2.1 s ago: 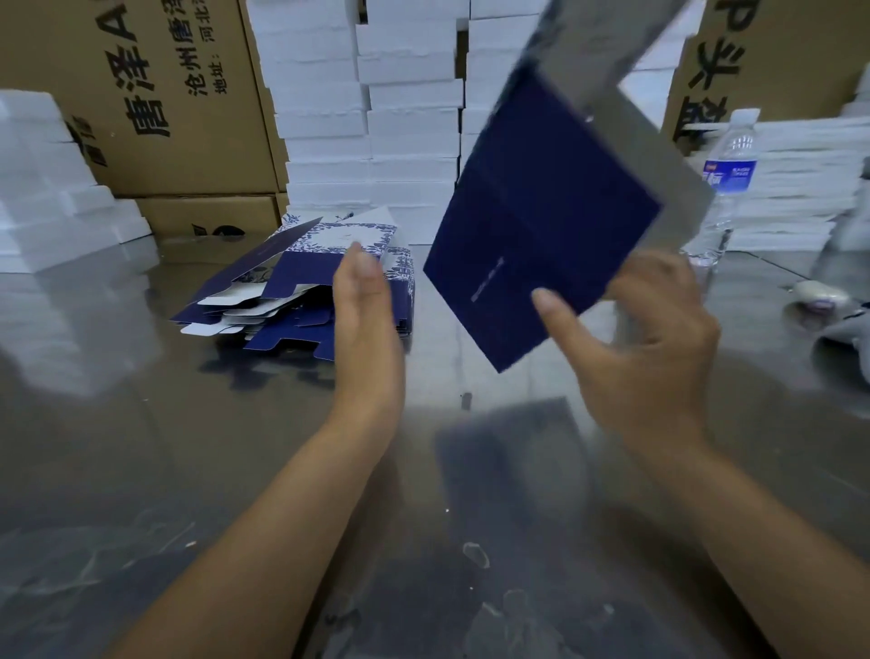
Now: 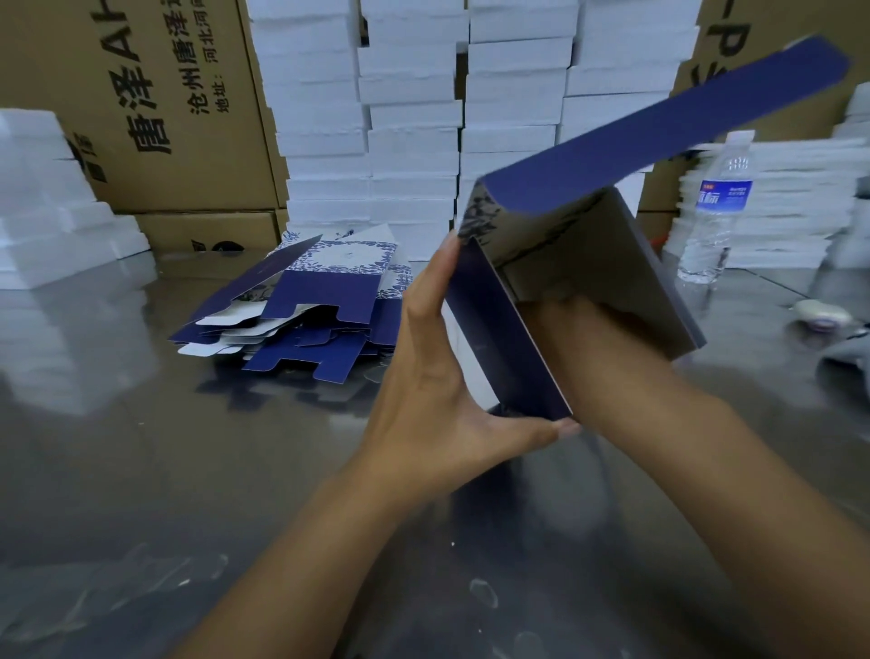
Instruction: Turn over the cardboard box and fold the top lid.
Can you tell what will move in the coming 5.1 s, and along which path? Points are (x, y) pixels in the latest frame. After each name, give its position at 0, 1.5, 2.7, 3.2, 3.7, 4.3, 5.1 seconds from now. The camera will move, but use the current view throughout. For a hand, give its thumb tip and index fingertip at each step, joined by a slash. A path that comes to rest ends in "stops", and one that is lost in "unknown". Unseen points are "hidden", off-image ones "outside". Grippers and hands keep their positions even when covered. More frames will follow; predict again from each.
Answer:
blue and white floral cardboard box: (564, 279) (526, 293) (540, 301) (524, 319) (518, 334) (492, 360) (498, 381)
left hand: (572, 425)/(466, 225) (481, 315)/(492, 290) (470, 310)/(475, 323) (438, 302)/(438, 317) (414, 288)/(416, 309) (376, 266)/(412, 272) (403, 285)/(418, 263)
right hand: (516, 334)/(509, 335) (482, 355)/(485, 356) (522, 323)/(532, 347) (528, 313)/(555, 349) (559, 298)/(578, 348) (587, 295)/(566, 273) (564, 306)/(572, 358)

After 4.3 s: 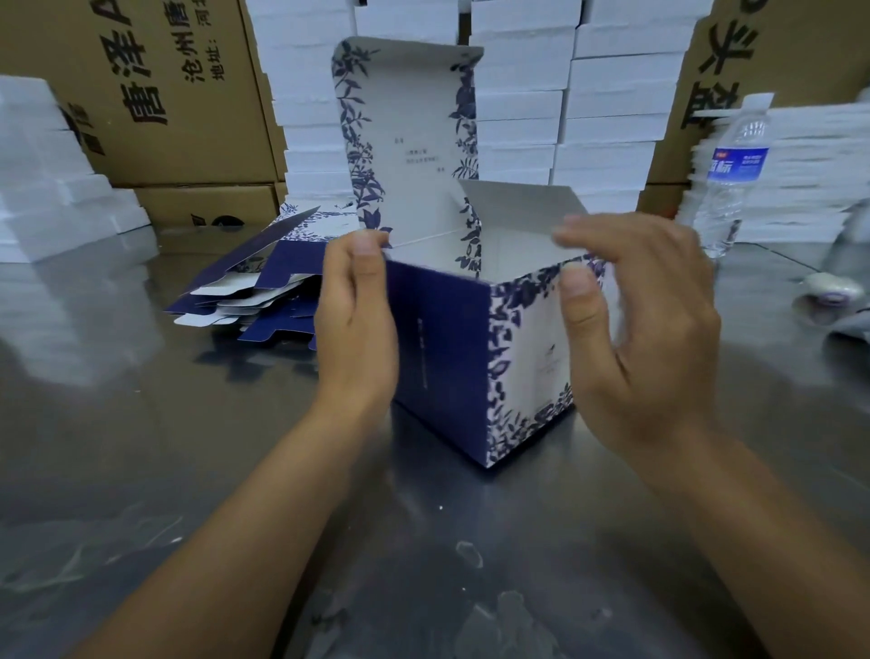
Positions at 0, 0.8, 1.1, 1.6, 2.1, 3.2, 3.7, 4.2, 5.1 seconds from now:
blue and white floral cardboard box: (483, 326) (489, 348) (490, 348) (499, 351) (505, 350) (506, 363) (497, 377) (492, 380) (488, 388)
left hand: (363, 228)/(402, 235) (393, 250)/(408, 227) (405, 252)/(421, 219) (410, 262)/(418, 233) (414, 268)/(421, 238) (397, 244)/(424, 247) (411, 257)/(422, 233) (490, 244)/(476, 270) (418, 244)/(419, 266)
right hand: (579, 255)/(559, 234) (559, 271)/(563, 322) (569, 279)/(600, 327) (555, 275)/(560, 291) (537, 256)/(551, 270) (553, 209)/(528, 259) (499, 251)/(510, 267) (491, 250)/(497, 267) (532, 253)/(531, 263)

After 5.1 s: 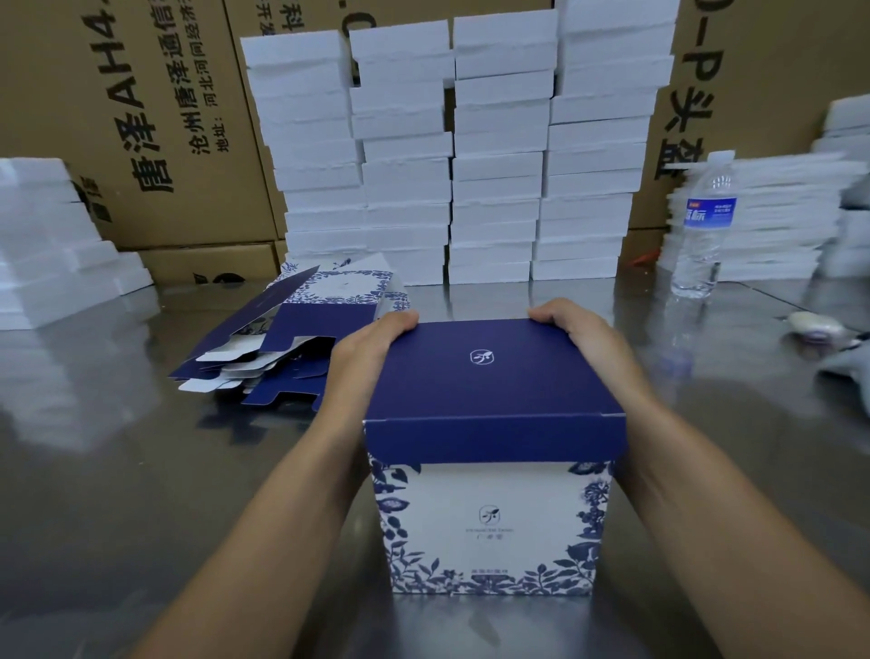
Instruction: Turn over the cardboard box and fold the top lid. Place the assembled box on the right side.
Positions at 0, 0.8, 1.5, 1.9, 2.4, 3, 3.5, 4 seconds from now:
blue and white floral cardboard box: (492, 448) (508, 447) (510, 406) (462, 382) (459, 382) (464, 378) stops
left hand: (418, 310)/(420, 331) (407, 306)/(413, 321) (495, 363)/(473, 322) (446, 332)/(446, 321) (445, 328)/(445, 327) (417, 322)/(427, 319) (404, 318)/(426, 313) (405, 321)/(424, 306)
right hand: (526, 315)/(526, 326) (546, 310)/(559, 328) (623, 274)/(633, 277) (468, 339)/(469, 320) (465, 333)/(468, 321) (479, 325)/(483, 313) (505, 319)/(504, 308) (529, 304)/(506, 308)

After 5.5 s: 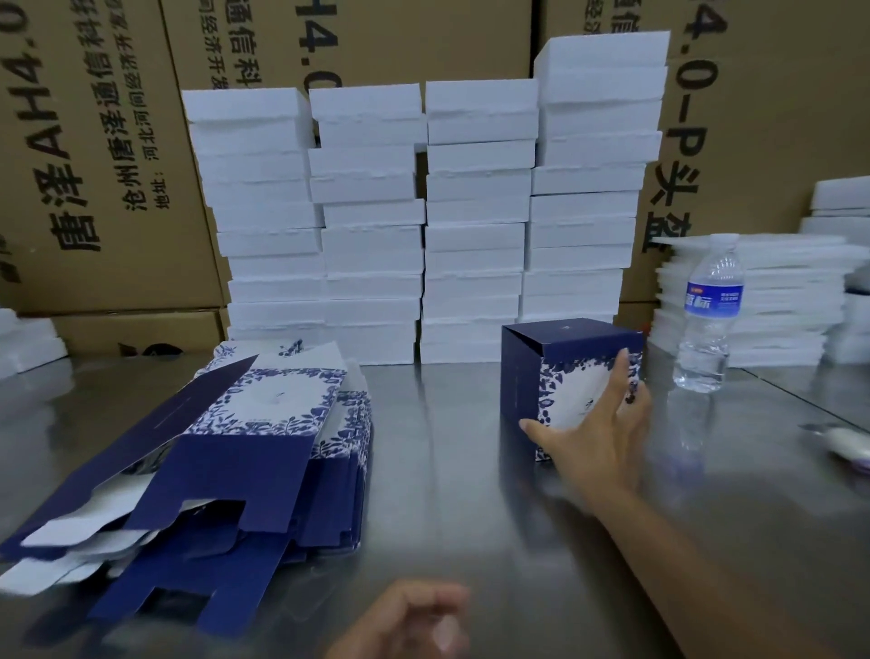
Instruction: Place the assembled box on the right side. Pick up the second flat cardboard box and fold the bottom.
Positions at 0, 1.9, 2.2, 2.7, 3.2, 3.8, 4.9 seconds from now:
blue and white floral cardboard box: (224, 428) hidden (491, 467) (510, 508) (512, 530) (499, 574) (500, 645)

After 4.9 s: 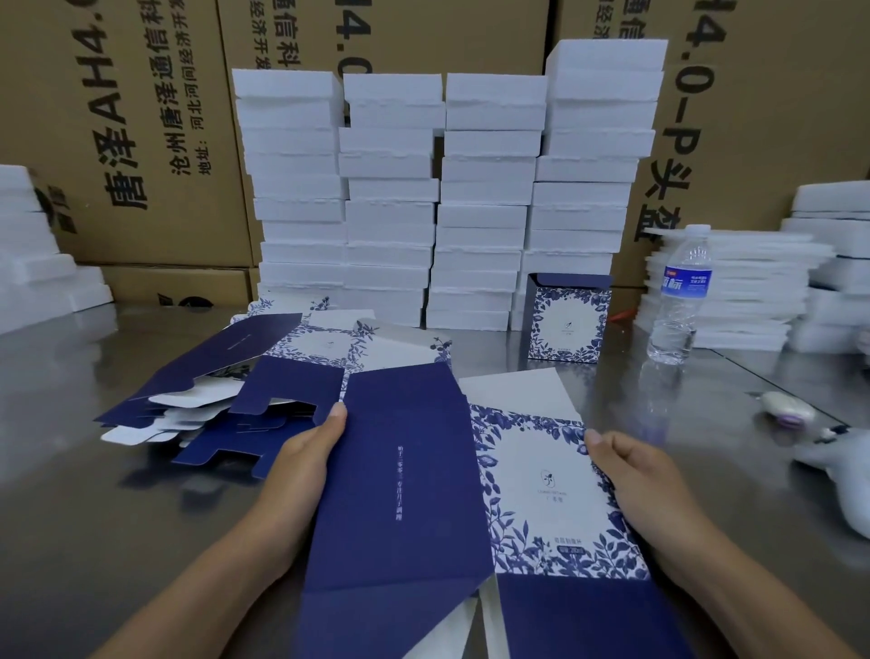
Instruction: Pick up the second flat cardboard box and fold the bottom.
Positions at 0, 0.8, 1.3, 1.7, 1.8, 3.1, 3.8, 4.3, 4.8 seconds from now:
blue and white floral cardboard box: (469, 496) (482, 485) (578, 479) (484, 497) (476, 497) (474, 468) (474, 446) (487, 411) (470, 406)
left hand: (349, 399)/(385, 424) (351, 412)/(385, 406) (447, 452)/(457, 447) (397, 447)/(386, 402) (391, 448)/(378, 402) (344, 410)/(367, 425) (346, 411)/(380, 427) (361, 414)/(390, 441) (346, 412)/(374, 441)

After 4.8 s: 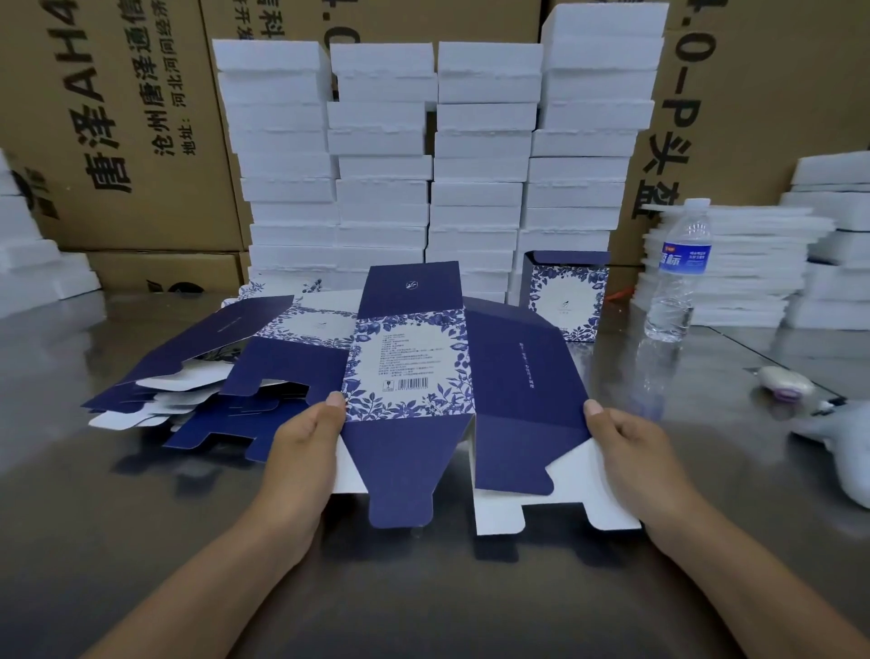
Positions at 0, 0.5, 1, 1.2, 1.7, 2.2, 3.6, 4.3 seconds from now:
blue and white floral cardboard box: (466, 385) (446, 401) (485, 388) (485, 385) (448, 382) (444, 386) (431, 331) (436, 338)
left hand: (339, 392)/(369, 421) (360, 393)/(385, 411) (463, 538)/(413, 379) (448, 493)/(400, 361) (407, 418)/(379, 367) (364, 395)/(376, 436) (420, 414)/(411, 460) (452, 439)/(430, 485)
right hand: (582, 400)/(579, 445) (516, 453)/(525, 411) (540, 427)/(527, 387) (550, 421)/(529, 412) (544, 415)/(519, 449) (503, 441)/(508, 409) (505, 413)/(506, 475) (483, 433)/(487, 505)

